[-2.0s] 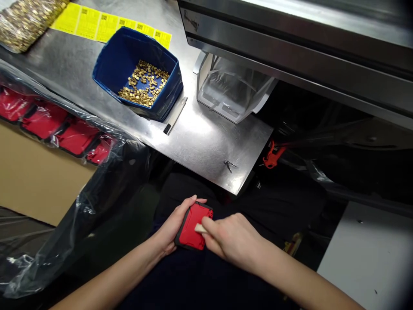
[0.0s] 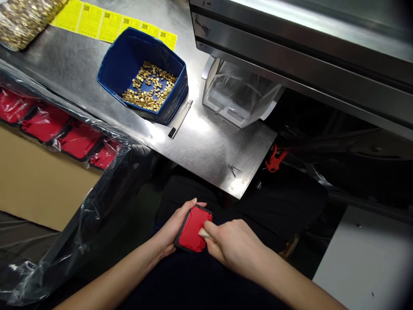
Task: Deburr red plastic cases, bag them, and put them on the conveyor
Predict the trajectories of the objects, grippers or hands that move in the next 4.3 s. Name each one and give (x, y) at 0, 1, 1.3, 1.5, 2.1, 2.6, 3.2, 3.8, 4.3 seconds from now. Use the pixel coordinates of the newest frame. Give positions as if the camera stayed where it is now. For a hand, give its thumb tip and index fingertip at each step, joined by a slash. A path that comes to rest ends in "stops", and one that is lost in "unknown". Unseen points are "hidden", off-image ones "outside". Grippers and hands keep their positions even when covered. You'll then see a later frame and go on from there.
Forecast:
red plastic case with black edge: (192, 229) (191, 226) (192, 227) (187, 229) (187, 220) (184, 219) (182, 220) (196, 219) (195, 217)
semicircular wooden scraper: (204, 232) (206, 230) (200, 230) (200, 205) (220, 145) stops
orange air blow gun: (275, 159) (275, 159) (275, 159) (275, 159) (275, 159) (272, 162) (220, 226) (241, 214) (271, 159)
left hand: (198, 197)/(207, 205) (198, 196)/(207, 207) (195, 196)/(206, 207) (189, 195)/(203, 207) (180, 197)/(197, 193) (175, 194)/(195, 190) (183, 213)/(182, 193) (201, 230)/(200, 184) (197, 203)/(197, 187)
right hand: (205, 231)/(211, 234) (206, 231)/(211, 233) (202, 232)/(207, 235) (198, 201)/(203, 204) (282, 177)/(276, 174) (280, 163)/(273, 153) (234, 230)/(235, 227) (254, 219)/(258, 220) (276, 160)/(271, 152)

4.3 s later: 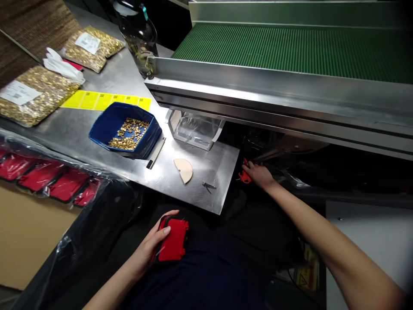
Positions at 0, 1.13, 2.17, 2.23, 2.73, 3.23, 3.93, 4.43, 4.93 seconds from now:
red plastic case with black edge: (172, 239) (225, 229) (238, 189) stops
small clear plastic bag: hidden hidden hidden hidden (195, 126) (207, 173) (215, 186) (202, 192) (196, 193)
left hand: (172, 224)/(176, 211) (198, 207)/(206, 205) (196, 145)/(196, 147) (197, 136)/(196, 138) (197, 122)/(193, 125) (203, 168)/(199, 178) (216, 190)/(194, 196) (201, 176)/(194, 179) (193, 189)/(193, 187)
right hand: (249, 173)/(245, 167) (213, 221)/(207, 213) (216, 186)/(218, 197) (215, 188)/(217, 198) unknown

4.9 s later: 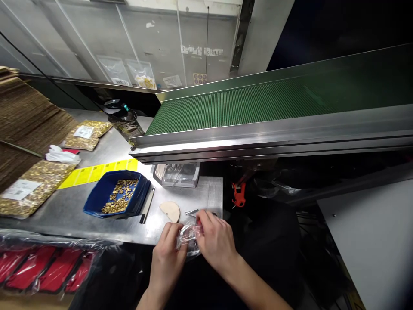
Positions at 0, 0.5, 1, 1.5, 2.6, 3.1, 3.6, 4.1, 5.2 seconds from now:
red plastic case with black edge: (201, 224) (201, 224) (207, 224) (203, 235) (209, 243) (209, 259) (203, 250) (210, 277) (211, 274)
small clear plastic bag: (189, 237) (167, 246) (187, 235) (194, 234) (203, 238) (207, 268) (206, 263) (219, 288) (221, 293)
left hand: (186, 233)/(185, 232) (161, 242)/(160, 247) (185, 227)/(180, 235) (191, 224)/(190, 234) (201, 245)/(204, 241) outside/(211, 239) (205, 270)/(201, 239) outside/(213, 254) outside/(229, 281)
right hand: (201, 225)/(197, 219) (200, 257)/(204, 265) (215, 237)/(214, 238) (219, 257)/(213, 254) (216, 262)/(215, 261) (218, 241)/(220, 263) (223, 257)/(221, 266) (242, 257)/(235, 256) (230, 271)/(222, 263)

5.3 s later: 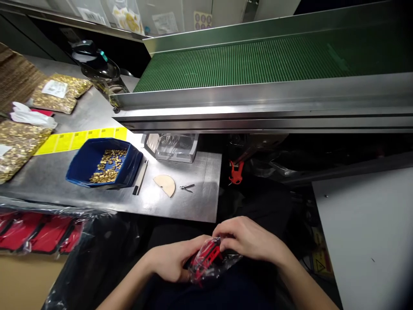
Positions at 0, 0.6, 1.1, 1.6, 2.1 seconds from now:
red plastic case with black edge: (206, 257) (212, 245) (212, 235) (208, 247) (199, 259)
small clear plastic bag: (210, 261) (214, 251) (211, 232) (211, 248) (204, 259)
left hand: (198, 286)/(220, 253) (198, 264)/(206, 252) (208, 241)/(213, 241) (200, 250)/(206, 215) (196, 278)/(204, 234)
right hand: (221, 245)/(214, 245) (225, 248)/(220, 252) (217, 245)/(214, 237) (222, 254)/(214, 266) (216, 249)/(213, 258)

